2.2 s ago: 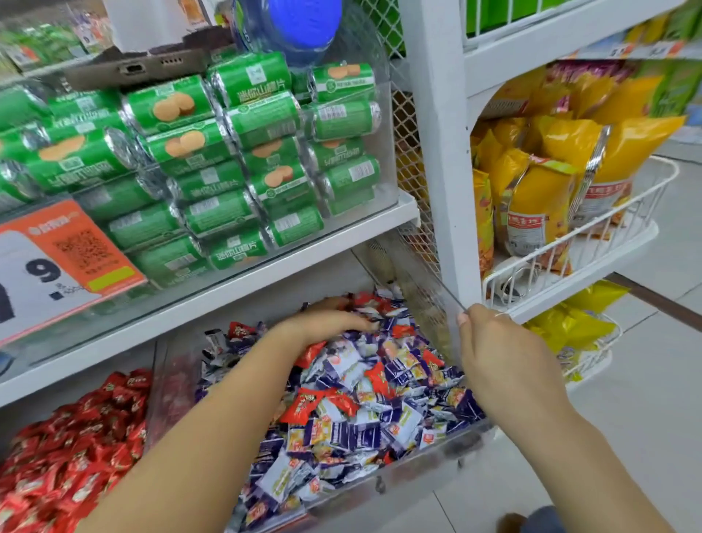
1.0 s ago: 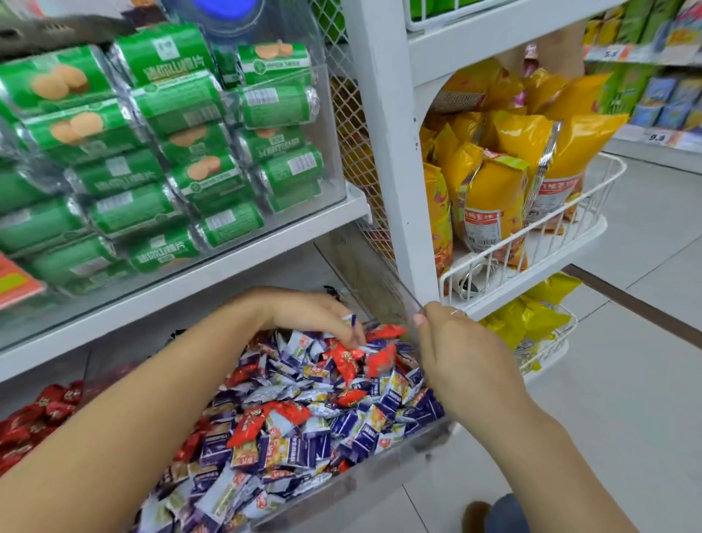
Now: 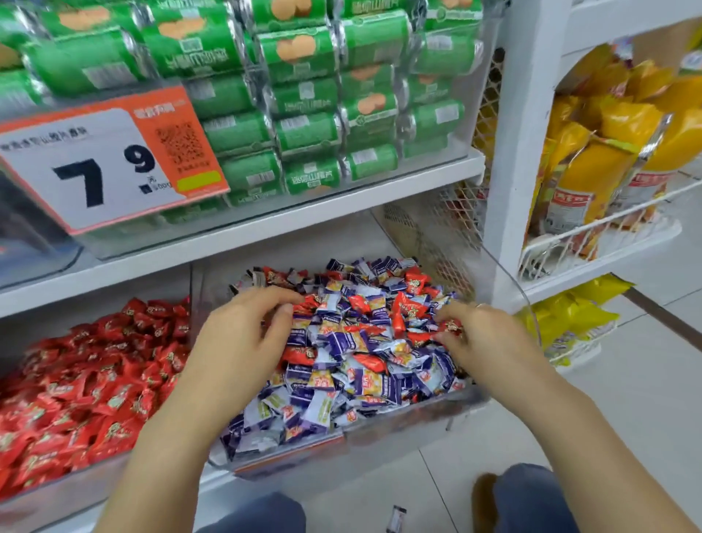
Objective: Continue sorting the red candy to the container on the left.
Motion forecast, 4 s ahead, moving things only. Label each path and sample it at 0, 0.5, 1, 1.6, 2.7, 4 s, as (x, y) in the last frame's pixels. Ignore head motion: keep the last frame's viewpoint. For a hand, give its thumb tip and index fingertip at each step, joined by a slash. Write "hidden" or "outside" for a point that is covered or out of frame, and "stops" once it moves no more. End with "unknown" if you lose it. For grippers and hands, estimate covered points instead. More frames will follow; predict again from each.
bunch of red wrapped candies: (306, 304) (267, 331) (282, 360) (270, 331) (299, 298) (207, 325)
bunch of red wrapped candies: (451, 326) (446, 328) (448, 303) (387, 358) (384, 313) (433, 278)
left hand: (292, 306)/(308, 302) (288, 324)/(287, 317) (296, 361)/(299, 333) (244, 313)/(263, 295) (306, 299)/(305, 273) (224, 297)/(230, 294)
right hand: (436, 321)/(432, 302) (414, 328)/(402, 313) (421, 293)/(438, 313) (347, 360)/(356, 342) (358, 319)/(355, 293) (417, 287)/(417, 270)

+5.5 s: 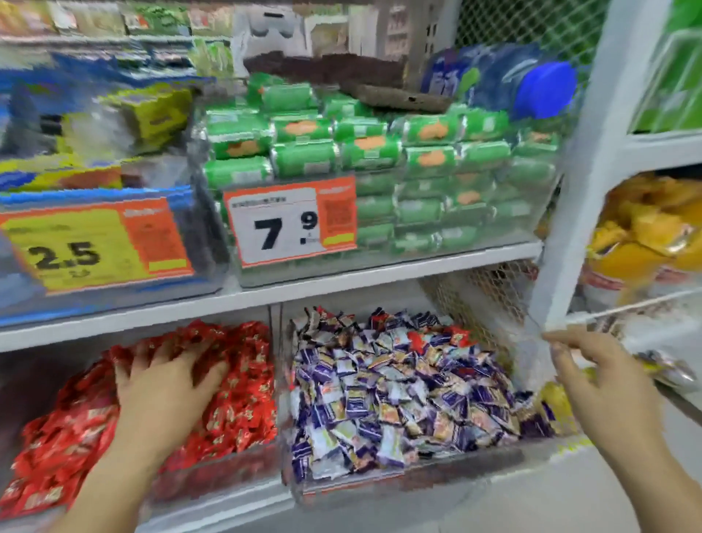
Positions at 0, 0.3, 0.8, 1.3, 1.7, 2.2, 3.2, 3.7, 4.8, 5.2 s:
bunch of red wrapped candies: hidden hidden (431, 320) (445, 348) (459, 375) (406, 379) (396, 375) (350, 336) hidden hidden
bunch of red wrapped candies: hidden hidden hidden hidden hidden (433, 375) (443, 368) (445, 362) (191, 400) hidden
left hand: (229, 364)/(211, 352) (422, 332)/(421, 318) (438, 324)/(448, 312) (507, 361)/(489, 358) (488, 379)/(464, 373) (423, 398)/(420, 358) (405, 374)/(409, 354) (360, 330)/(362, 328) (129, 370)/(142, 345) (269, 350)/(259, 326)
right hand: (549, 343)/(536, 337) (550, 351)/(556, 334) (551, 344)/(549, 328) (550, 342)/(545, 319) (548, 349)/(543, 326) (449, 364)/(438, 350) (428, 374)/(411, 351) (402, 365)/(422, 365) (165, 415)/(185, 348) (352, 384)/(343, 382)

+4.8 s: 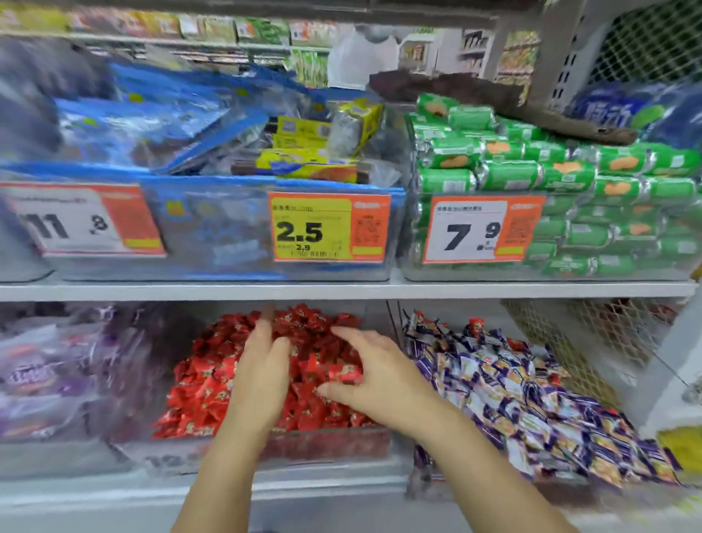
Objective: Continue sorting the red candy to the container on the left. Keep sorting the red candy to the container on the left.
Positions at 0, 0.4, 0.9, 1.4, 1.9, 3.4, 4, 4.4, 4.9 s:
left hand: (291, 338)/(292, 318) (407, 342)/(389, 319) (434, 357)/(411, 324) (411, 368)/(417, 325) (432, 353)/(420, 330) (491, 345)/(471, 365) (586, 332)/(557, 323) (530, 331)/(513, 328) (503, 336)/(521, 336)
right hand: (316, 383)/(327, 327) (483, 389)/(471, 385) (457, 458)/(434, 409) (517, 365)/(517, 352) (429, 455)/(413, 426) (659, 412)/(676, 395) (630, 412)/(617, 426) (532, 398)/(525, 377) (657, 381)/(639, 373)

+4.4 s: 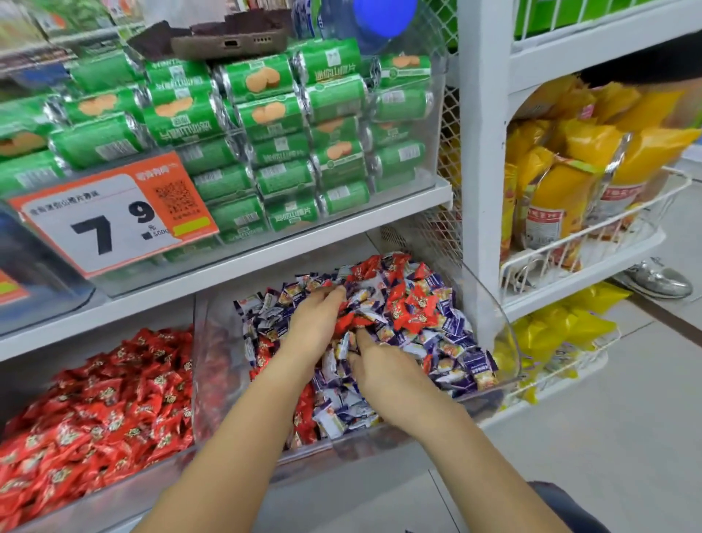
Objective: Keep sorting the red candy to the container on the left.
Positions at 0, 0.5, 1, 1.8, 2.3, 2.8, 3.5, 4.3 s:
bunch of red wrapped candies: hidden hidden hidden (329, 325) (289, 320) (322, 356) (260, 326) (326, 356)
bunch of red wrapped candies: hidden (407, 354) (419, 357) (412, 358) (438, 330) (435, 366) (448, 319) (450, 337)
left hand: (343, 283)/(340, 281) (306, 300)/(327, 293) (413, 367)/(415, 321) (333, 320)/(323, 300) (302, 314)/(303, 313) (345, 347)/(315, 328) (282, 320)/(285, 318) (328, 355)/(326, 345)
right hand: (356, 351)/(358, 328) (445, 295)/(433, 292) (403, 370)/(396, 336) (386, 367)/(399, 339) (421, 332)/(427, 341) (399, 375)/(406, 340) (428, 320)/(422, 325) (432, 334)/(439, 321)

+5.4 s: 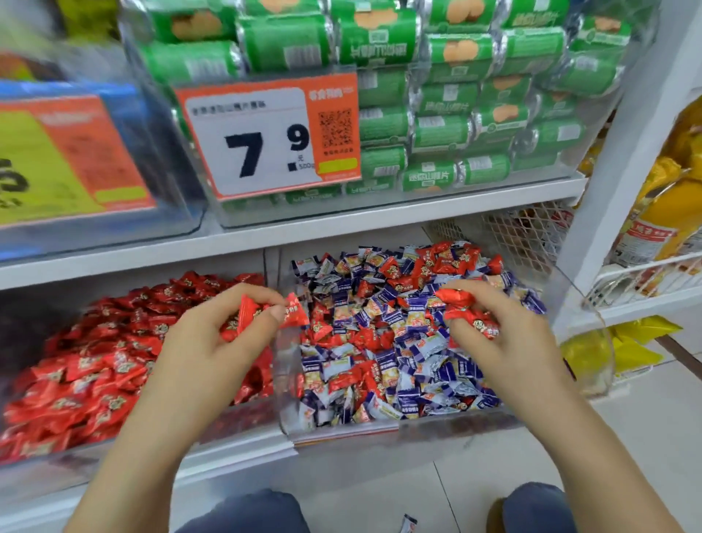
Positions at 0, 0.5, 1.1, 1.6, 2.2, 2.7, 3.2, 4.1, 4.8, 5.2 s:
bunch of red wrapped candies: (267, 314) (145, 333) hidden hidden hidden hidden hidden hidden hidden hidden
bunch of red wrapped candies: (467, 314) (252, 319) hidden hidden hidden hidden hidden hidden hidden hidden
bunch of red wrapped candies: hidden hidden hidden hidden hidden hidden (399, 374) (352, 385) (367, 383) (380, 378)
bunch of red wrapped candies: hidden hidden hidden hidden hidden hidden (453, 360) (386, 374) (427, 348) (480, 324)
left hand: (283, 311)/(290, 310) (156, 322)/(160, 326) (88, 301)/(109, 299) (291, 317)/(278, 295) (289, 324)/(283, 298) (288, 326)/(273, 305) (427, 376)/(403, 351) (358, 391)/(345, 368) (377, 393)/(390, 370) (337, 337)/(361, 336)
right hand: (447, 317)/(436, 292) (232, 318)/(219, 304) (250, 320)/(235, 313) (350, 331)/(341, 318) (299, 352)/(297, 362) (433, 342)/(411, 345) (435, 363)/(439, 331) (373, 387)/(366, 349) (416, 341)/(403, 314) (476, 320)/(462, 311)

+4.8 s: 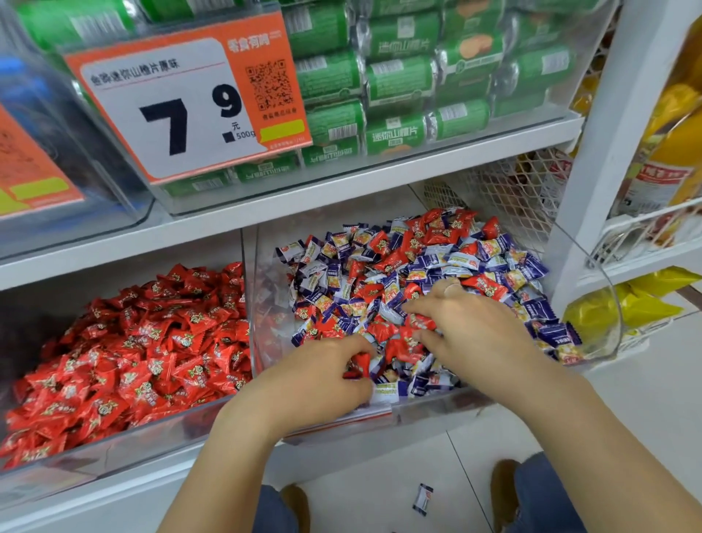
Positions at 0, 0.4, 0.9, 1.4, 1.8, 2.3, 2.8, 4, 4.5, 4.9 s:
bunch of red wrapped candies: (359, 365) (374, 358) (390, 350) (344, 303) (374, 286) (356, 291) (362, 276) (331, 328) (290, 322) (113, 338)
bunch of red wrapped candies: (420, 323) (474, 293) (485, 289) (411, 308) (419, 316) (475, 273) (466, 277) (455, 305) (427, 313) (160, 319)
left hand: (370, 375)/(383, 349) (321, 321)/(347, 317) (395, 321)/(373, 321) (338, 304)/(336, 292) (360, 300)/(375, 273) (346, 303)/(364, 280) (366, 269)/(364, 282) (333, 354)/(342, 351) (283, 291)/(287, 298) (94, 321)/(98, 324)
right hand: (407, 318)/(392, 290) (470, 290)/(456, 281) (454, 297)/(486, 307) (408, 308)/(398, 285) (427, 310)/(399, 292) (466, 270)/(447, 248) (457, 278)/(438, 262) (440, 299)/(440, 297) (406, 319)/(406, 319) (123, 348)/(137, 299)

